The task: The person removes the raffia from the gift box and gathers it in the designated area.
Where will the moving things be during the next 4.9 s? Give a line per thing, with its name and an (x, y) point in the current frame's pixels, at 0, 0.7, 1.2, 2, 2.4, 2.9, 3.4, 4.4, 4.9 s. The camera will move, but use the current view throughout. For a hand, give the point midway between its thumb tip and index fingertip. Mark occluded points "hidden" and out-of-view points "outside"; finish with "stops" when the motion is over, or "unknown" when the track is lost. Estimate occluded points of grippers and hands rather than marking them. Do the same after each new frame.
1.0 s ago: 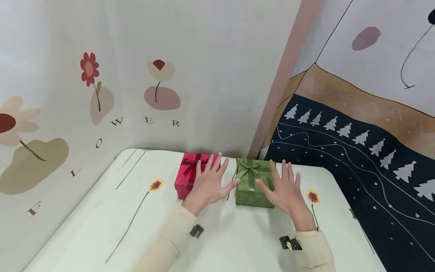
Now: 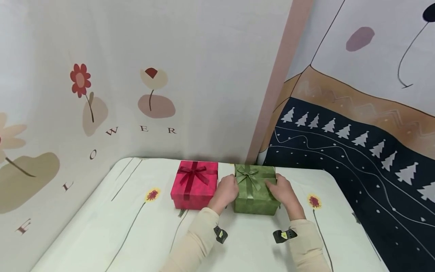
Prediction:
green gift box lid with bow: (256, 183) (256, 181) (258, 174) (264, 188) (263, 225) (263, 239) (261, 243) (259, 247) (259, 248)
left hand: (230, 184) (232, 181) (232, 176) (234, 185) (227, 224) (227, 242) (228, 247) (228, 252) (228, 252)
right hand: (265, 177) (267, 179) (270, 169) (281, 188) (279, 233) (288, 245) (284, 249) (278, 252) (278, 253)

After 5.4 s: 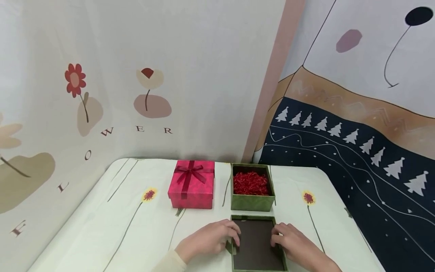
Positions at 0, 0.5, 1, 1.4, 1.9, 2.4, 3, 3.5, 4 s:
bunch of red raffia: (250, 184) (250, 184) (244, 183) stops
left hand: (225, 245) (232, 197) (230, 183) stops
right hand: (273, 247) (260, 200) (241, 181) (235, 184) (234, 186) (235, 189) (237, 191) (240, 191) (242, 185)

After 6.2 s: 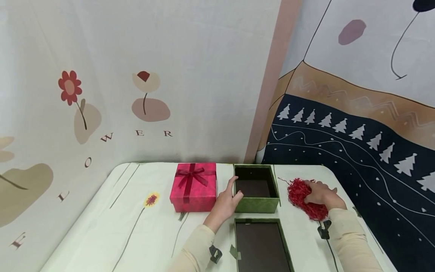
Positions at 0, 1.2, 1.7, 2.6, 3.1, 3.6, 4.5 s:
left hand: (233, 184) (224, 181) (172, 170) (167, 184) (166, 183) (166, 181) (162, 176)
right hand: (300, 192) (265, 169) (226, 159) (207, 175) (208, 176) (210, 171) (206, 164)

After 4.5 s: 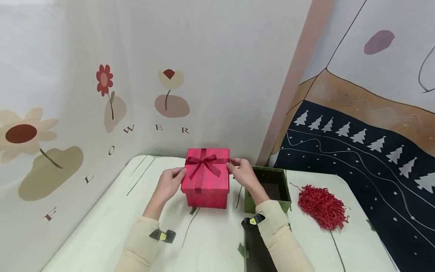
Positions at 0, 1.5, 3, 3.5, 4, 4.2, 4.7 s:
red gift box lid with bow: (206, 169) (199, 235) (202, 244) (202, 245) (202, 241) stops
left hand: (179, 169) (170, 239) (172, 247) (172, 247) (174, 247) (176, 235) (196, 180)
right hand: (222, 162) (220, 239) (223, 255) (221, 257) (218, 252) (217, 237) (222, 182)

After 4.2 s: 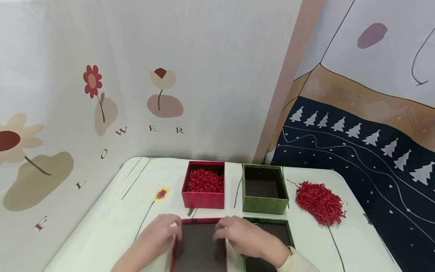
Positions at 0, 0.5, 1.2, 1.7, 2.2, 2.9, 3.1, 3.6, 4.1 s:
bunch of red raffia: (205, 181) (205, 181) (214, 181) (216, 184) (215, 185) (211, 178) (206, 171) (172, 162) hidden
left hand: (172, 238) (193, 182) (207, 182) (207, 186) (208, 187) (203, 177) (199, 169) (165, 155) unknown
right hand: (215, 238) (218, 182) stops

